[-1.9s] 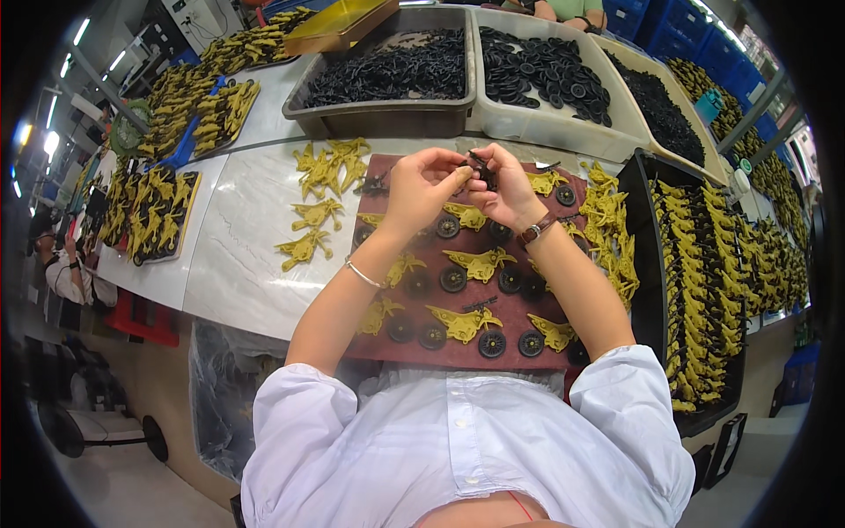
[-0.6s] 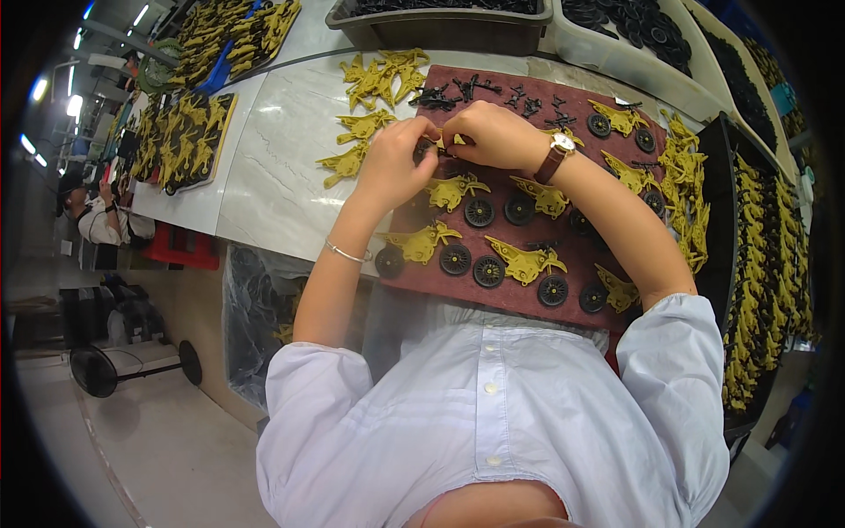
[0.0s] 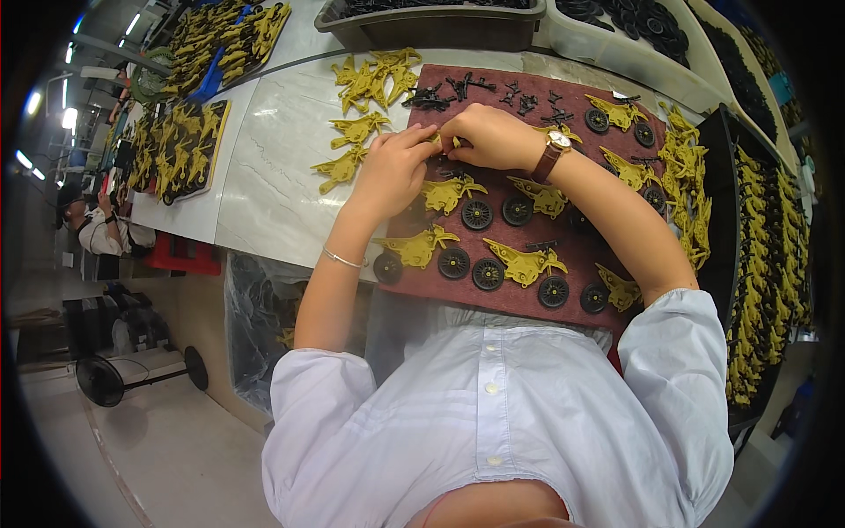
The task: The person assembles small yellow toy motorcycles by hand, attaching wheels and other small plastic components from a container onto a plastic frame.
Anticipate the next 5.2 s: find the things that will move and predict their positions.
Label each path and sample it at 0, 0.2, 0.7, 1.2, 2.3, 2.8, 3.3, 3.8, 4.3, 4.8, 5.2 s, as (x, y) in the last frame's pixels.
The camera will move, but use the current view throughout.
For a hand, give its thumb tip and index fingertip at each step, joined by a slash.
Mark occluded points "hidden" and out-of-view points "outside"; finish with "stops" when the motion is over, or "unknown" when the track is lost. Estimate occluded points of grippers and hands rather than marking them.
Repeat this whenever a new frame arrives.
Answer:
bunch of small black plastic parts: hidden hidden (531, 111) hidden hidden hidden hidden hidden (497, 211) (501, 196) (496, 175)
left hand: (419, 163)/(436, 149) (419, 162)/(435, 147) (440, 150)/(453, 137) (499, 161)/(496, 146) (414, 241)/(409, 226) (408, 277)/(408, 265) (402, 277)/(400, 262) (402, 285)/(407, 258) (403, 279)/(407, 252) (390, 252)/(389, 240) (387, 251)/(387, 244)
right hand: (457, 155)/(456, 152) (454, 154)/(451, 151) (496, 86)/(505, 112) (512, 119)/(524, 139) (446, 235)/(441, 225) (438, 266)/(429, 258) (424, 268)/(426, 262) (432, 280)/(433, 270) (476, 199)/(458, 197) (476, 187)/(464, 189) (470, 195)/(461, 183)

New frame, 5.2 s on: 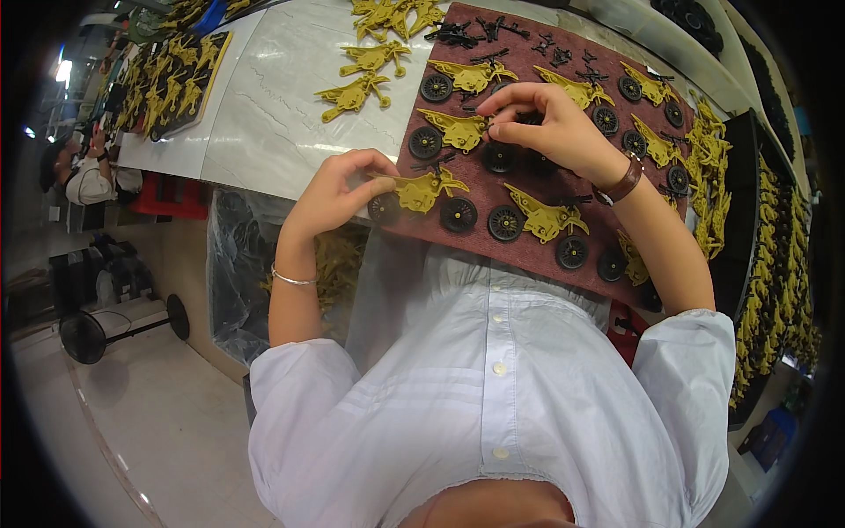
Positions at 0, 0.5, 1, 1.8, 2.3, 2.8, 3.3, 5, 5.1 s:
bunch of small black plastic parts: (526, 119) (507, 112) (500, 114) hidden hidden hidden (568, 187) (613, 212) (611, 205)
yellow toy motorcycle: (420, 193) (407, 190) stops
left hand: (393, 187)/(392, 181) (383, 183)/(381, 178) (408, 141)/(411, 132) (433, 166)/(443, 149) (439, 167)/(443, 153) (446, 158)/(448, 148) (498, 189)/(506, 169) (592, 227)/(602, 217) (590, 226)/(605, 216)
right hand: (495, 135)/(486, 122) (481, 134)/(470, 131) (471, 139)/(463, 129) (473, 156)/(468, 149) (479, 160)/(476, 155) (495, 170)/(497, 167) (534, 195)/(534, 177) (577, 216)/(607, 160) (574, 213)/(606, 164)

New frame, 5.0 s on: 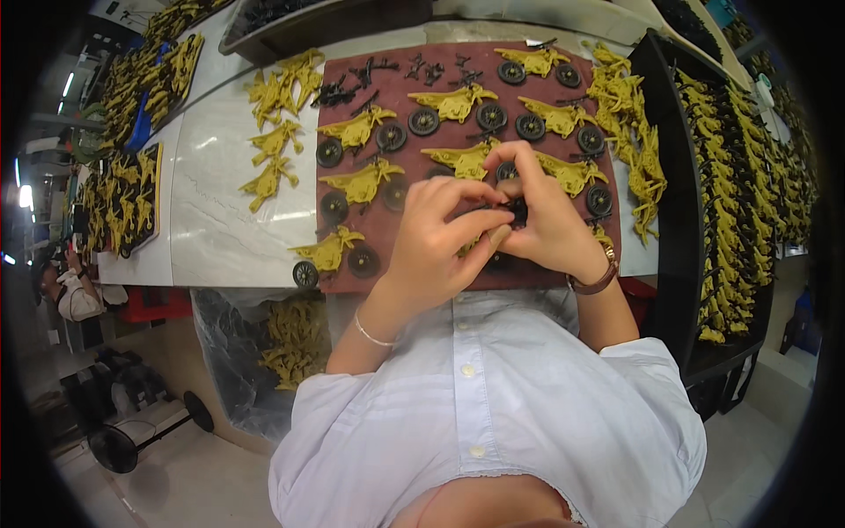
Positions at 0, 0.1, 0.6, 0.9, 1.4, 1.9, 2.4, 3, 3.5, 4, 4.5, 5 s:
bunch of small black plastic parts: (516, 211) (515, 205) (531, 194) (523, 187) hidden hidden hidden hidden hidden (492, 167) (507, 148) hidden
left hand: (498, 235)/(502, 222) (497, 234)/(507, 220) (477, 197)/(473, 188) (468, 196)/(464, 187) (463, 208)/(453, 173) (469, 205)/(462, 169) (479, 206)/(472, 170) (475, 187)/(471, 165) (495, 187)/(489, 170) (470, 163)/(469, 136) (450, 124)/(453, 108) (445, 134)/(450, 100)
right hand: (483, 229)/(492, 165) (481, 226)/(496, 168) (502, 199)/(503, 185) (494, 194)/(494, 180) (498, 156)/(494, 149) (492, 167)/(489, 164) (491, 180)/(494, 177) (495, 100)/(472, 127) (495, 125)/(473, 137) (482, 129)/(460, 145) (496, 102)/(483, 114) (468, 117)/(466, 108)

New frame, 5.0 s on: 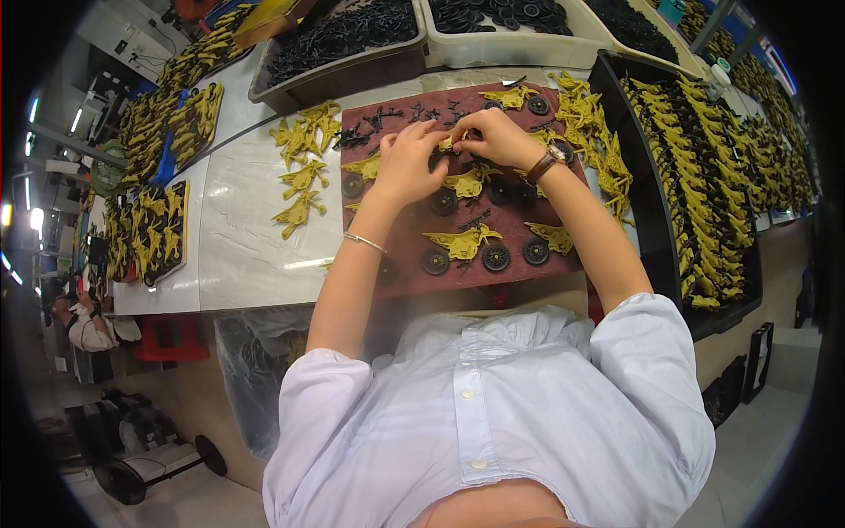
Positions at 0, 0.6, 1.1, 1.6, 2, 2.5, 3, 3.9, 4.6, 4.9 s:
bunch of small black plastic parts: hidden hidden hidden (523, 140) hidden hidden hidden hidden (560, 156) hidden
left hand: (442, 163)/(442, 135) (446, 174)/(444, 145) (458, 148)/(459, 129) (508, 139)/(505, 130) (510, 131)/(511, 123) (503, 106)/(500, 89) (504, 132)/(501, 108) (524, 117)/(524, 98) (551, 155)/(555, 144) (532, 141)/(533, 133)
right hand: (458, 147)/(456, 140) (460, 155)/(459, 150) (477, 130)/(463, 115) (515, 122)/(499, 119) (513, 135)/(509, 114) (518, 106)/(519, 102) (519, 110)/(516, 112) (550, 70)/(531, 79) (577, 108)/(535, 115) (558, 128)/(546, 131)

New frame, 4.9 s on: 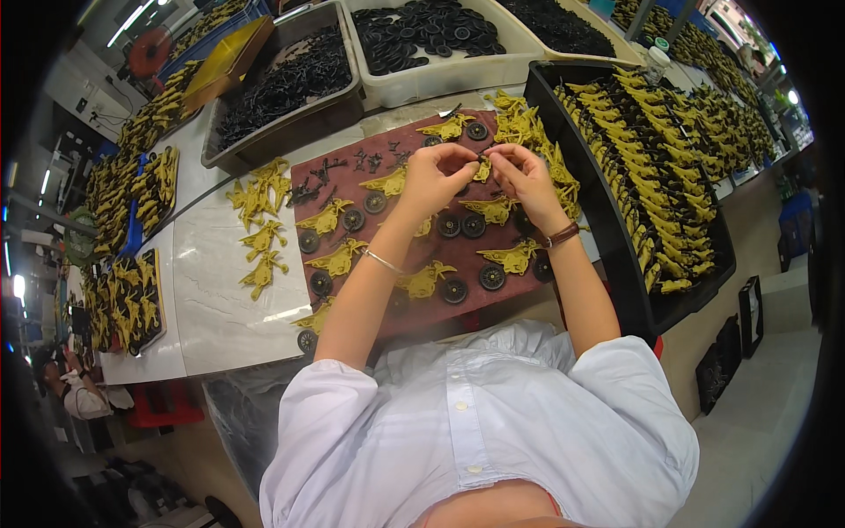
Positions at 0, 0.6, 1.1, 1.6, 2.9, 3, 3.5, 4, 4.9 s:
left hand: (474, 170)/(473, 161) (485, 210)/(477, 171) (478, 212)/(470, 177) (492, 186)/(495, 168) (464, 209)/(468, 193) (475, 219)/(482, 203) (477, 232)/(488, 213) (482, 231)/(488, 217) (518, 253)/(515, 231)
right hand: (497, 152)/(486, 157) (488, 178)/(487, 174) (485, 186)/(481, 181) (494, 195)/(492, 159) (526, 216)/(528, 209) (519, 219)/(521, 213) (509, 224)/(506, 217) (506, 220)/(504, 210) (524, 250)/(523, 243)

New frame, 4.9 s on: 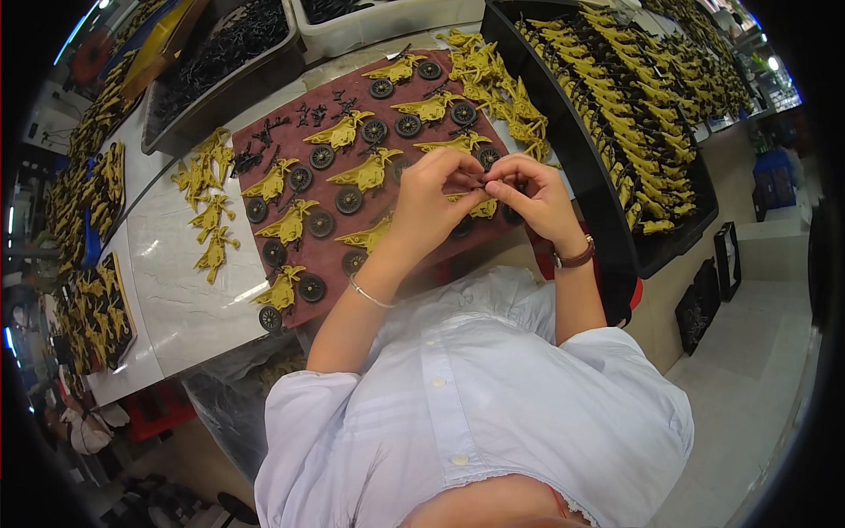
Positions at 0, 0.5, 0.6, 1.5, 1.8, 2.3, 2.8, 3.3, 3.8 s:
left hand: (484, 194)/(478, 170) (478, 236)/(482, 205) (475, 239)/(478, 208) (476, 242)/(475, 210) (480, 241)/(476, 211) (486, 237)/(476, 212) (457, 238)/(449, 214) (458, 223)/(456, 201) (472, 207)/(463, 195)
right hand: (490, 191)/(489, 183) (501, 220)/(496, 211) (499, 221)/(494, 214) (505, 189)/(495, 179) (504, 198)/(498, 182) (513, 178)/(500, 157) (330, 78)/(321, 65) (493, 166)/(490, 158) (507, 201)/(498, 181)

